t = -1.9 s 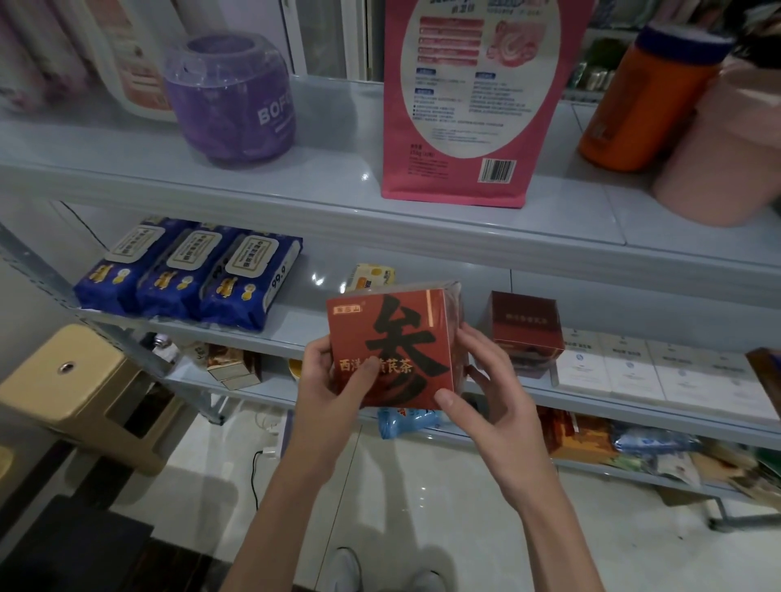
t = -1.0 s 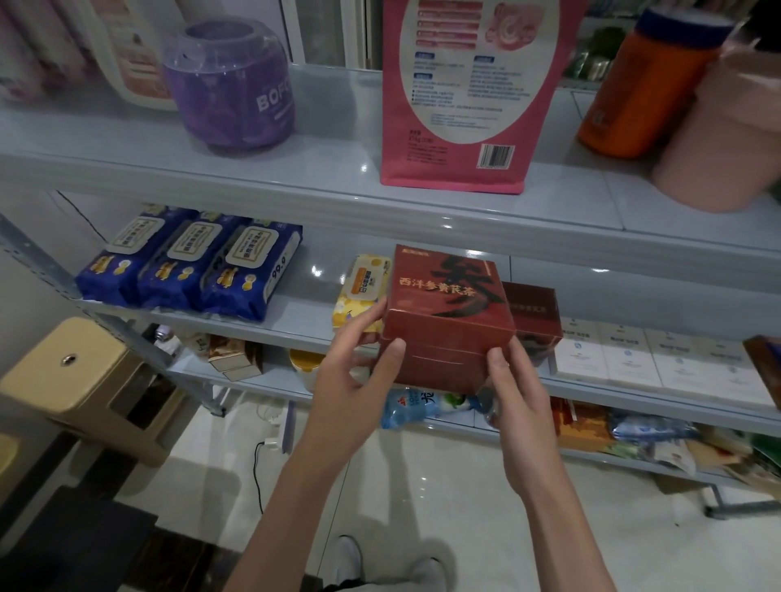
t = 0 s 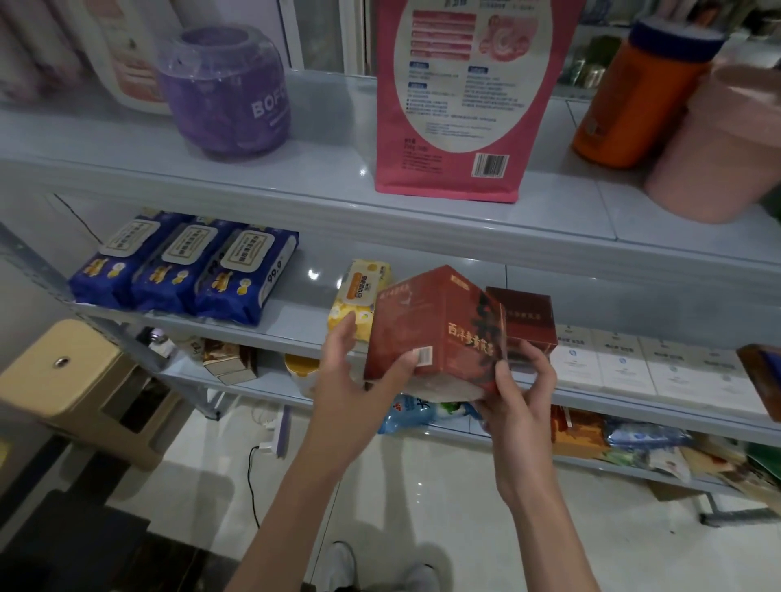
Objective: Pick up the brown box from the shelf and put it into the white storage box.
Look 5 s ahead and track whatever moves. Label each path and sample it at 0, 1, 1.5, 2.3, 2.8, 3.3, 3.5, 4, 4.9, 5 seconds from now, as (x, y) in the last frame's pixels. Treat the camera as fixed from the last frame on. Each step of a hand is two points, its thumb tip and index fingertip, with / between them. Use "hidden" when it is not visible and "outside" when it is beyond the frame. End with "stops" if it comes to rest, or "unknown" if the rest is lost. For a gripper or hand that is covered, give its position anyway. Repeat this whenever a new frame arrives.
red-brown tea box: (437, 333) (435, 340) (403, 335) (440, 341) (421, 339) (426, 352) (423, 336) (433, 350) (396, 350) (395, 348)
left hand: (417, 356)/(369, 311) (412, 369)/(379, 317) (376, 356)/(371, 323) (394, 354)/(386, 303) (391, 344)/(382, 313) (398, 359)/(381, 319) (400, 361)/(379, 332) (395, 362)/(378, 326) (374, 368)/(355, 330) (372, 366)/(354, 330)
right hand: (494, 361)/(509, 339) (462, 366)/(470, 333) (429, 386)/(458, 325) (492, 352)/(485, 323) (471, 354)/(478, 316) (456, 363)/(471, 329) (475, 360)/(470, 336) (476, 368)/(473, 343) (433, 385)/(449, 334) (427, 389)/(447, 334)

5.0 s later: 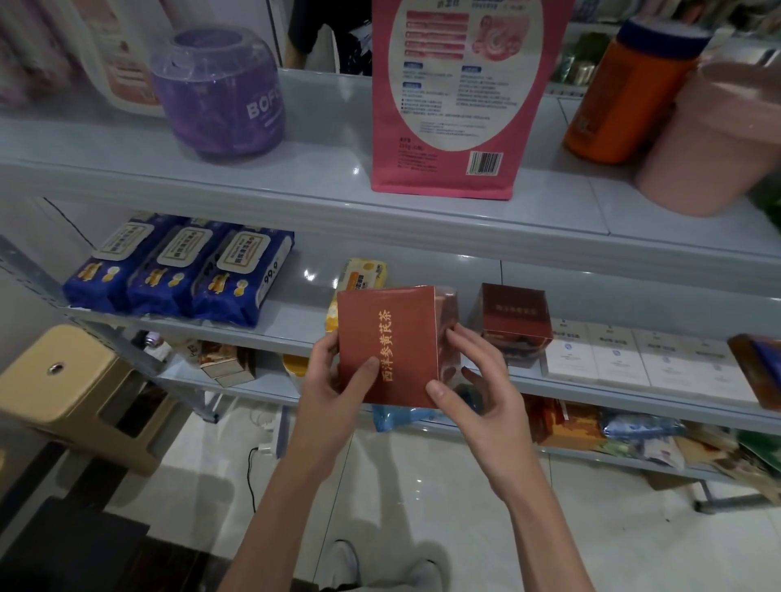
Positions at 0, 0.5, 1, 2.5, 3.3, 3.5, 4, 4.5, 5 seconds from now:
red-brown tea box: (394, 345) (413, 321) (432, 338) (433, 356) (410, 336) (414, 347) (432, 342) (435, 342) (439, 370)
left hand: (372, 364)/(353, 328) (383, 354)/(363, 329) (396, 371)/(375, 312) (397, 368)/(378, 328) (373, 354)/(364, 340) (379, 363)/(363, 323) (373, 349)/(386, 344) (396, 351)/(391, 332) (405, 387)/(395, 356)
right hand: (427, 384)/(446, 330) (443, 381)/(462, 328) (477, 357)/(477, 328) (470, 366)/(475, 340) (452, 373)/(462, 331) (454, 377)/(465, 335) (484, 362)/(479, 341) (503, 368)/(490, 345) (482, 391)/(488, 363)

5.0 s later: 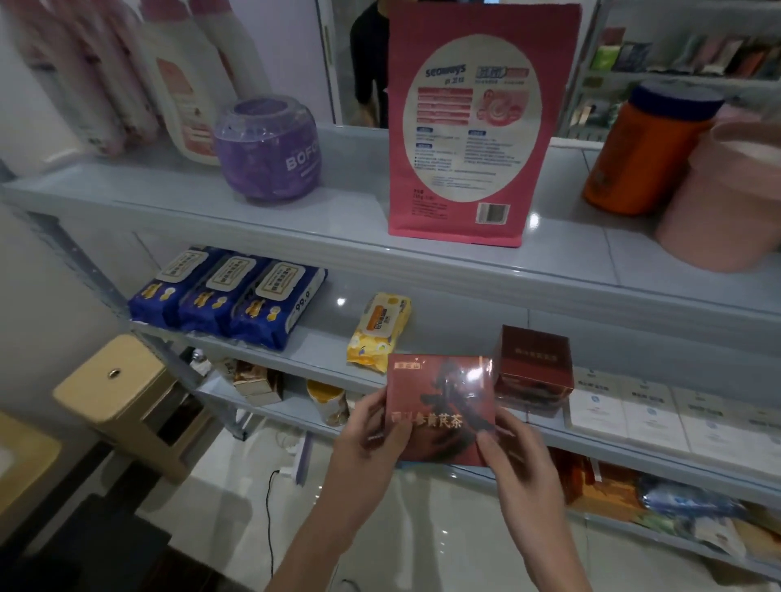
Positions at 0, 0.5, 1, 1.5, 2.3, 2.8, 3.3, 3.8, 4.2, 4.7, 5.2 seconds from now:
red-brown tea box: (439, 409) (244, 412) outside outside outside outside outside stops
left hand: (403, 422)/(397, 390) (192, 443)/(174, 415) outside outside outside outside outside outside outside outside outside
right hand: (477, 434)/(486, 407) (269, 416)/(275, 390) outside outside outside outside outside outside outside outside (41, 377)/(33, 363)

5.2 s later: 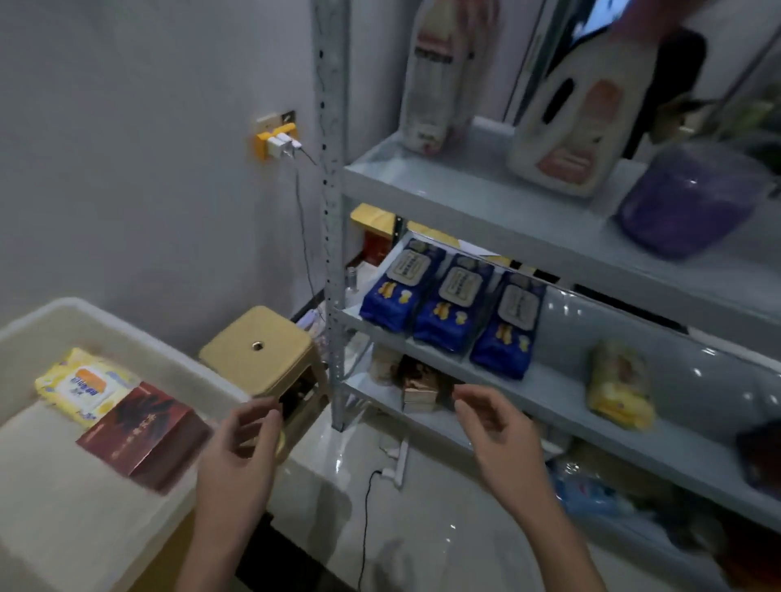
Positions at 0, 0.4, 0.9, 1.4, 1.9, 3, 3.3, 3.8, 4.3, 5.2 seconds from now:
red-brown tea box: (763, 454) (763, 454) (763, 454) (763, 454) (763, 454) (770, 464) outside outside outside outside
left hand: (276, 414)/(282, 405) (620, 497)/(635, 491) outside outside outside outside outside outside outside outside
right hand: (456, 405)/(453, 390) outside outside outside outside outside outside outside outside outside

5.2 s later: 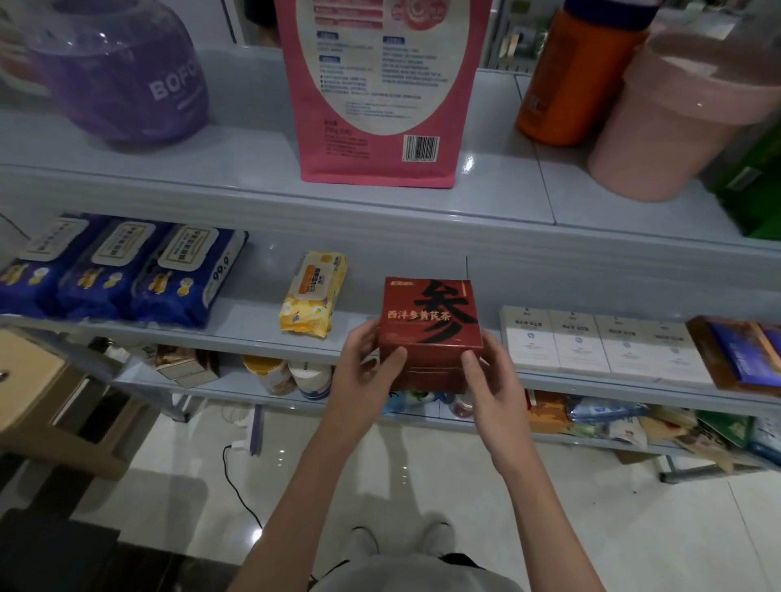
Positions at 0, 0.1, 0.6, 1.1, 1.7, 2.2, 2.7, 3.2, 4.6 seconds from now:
red-brown tea box: (430, 332) (436, 335) (423, 337) (436, 328) (421, 326) (430, 338) (438, 336) (405, 333) (409, 340)
left hand: (405, 347)/(387, 321) (408, 347)/(387, 315) (398, 338)/(388, 321) (377, 332)/(392, 324) (390, 337)/(378, 309) (406, 351)/(388, 317) (409, 347)/(391, 314) (392, 345)/(372, 322) (401, 348)/(376, 322)
right hand: (464, 354)/(471, 324) (480, 351)/(478, 325) (470, 353)/(474, 316) (475, 345)/(480, 332) (489, 343)/(471, 333) (461, 350)/(465, 328) (468, 352)/(472, 327) (430, 369)/(448, 319) (442, 360)/(454, 313)

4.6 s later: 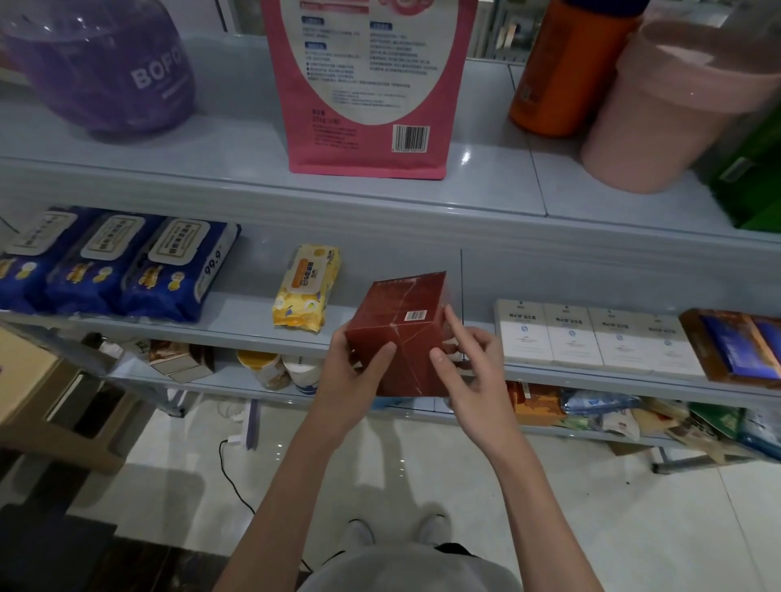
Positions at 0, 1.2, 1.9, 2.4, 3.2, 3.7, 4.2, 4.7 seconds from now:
red-brown tea box: (400, 333) (417, 329) (430, 331) (393, 334) (423, 320) (427, 327) (403, 318) (427, 315)
left hand: (392, 342)/(368, 315) (388, 341)/(372, 311) (408, 350)/(382, 308) (382, 350)/(358, 321) (401, 337)/(377, 306) (395, 332)/(377, 295) (393, 342)/(364, 312) (389, 329)/(367, 299)
right hand: (433, 354)/(446, 306) (449, 344)/(457, 320) (463, 351)/(467, 327) (425, 360)/(445, 317) (454, 342)/(466, 314) (472, 333)/(471, 309) (441, 342)/(447, 298) (483, 338)/(487, 319)

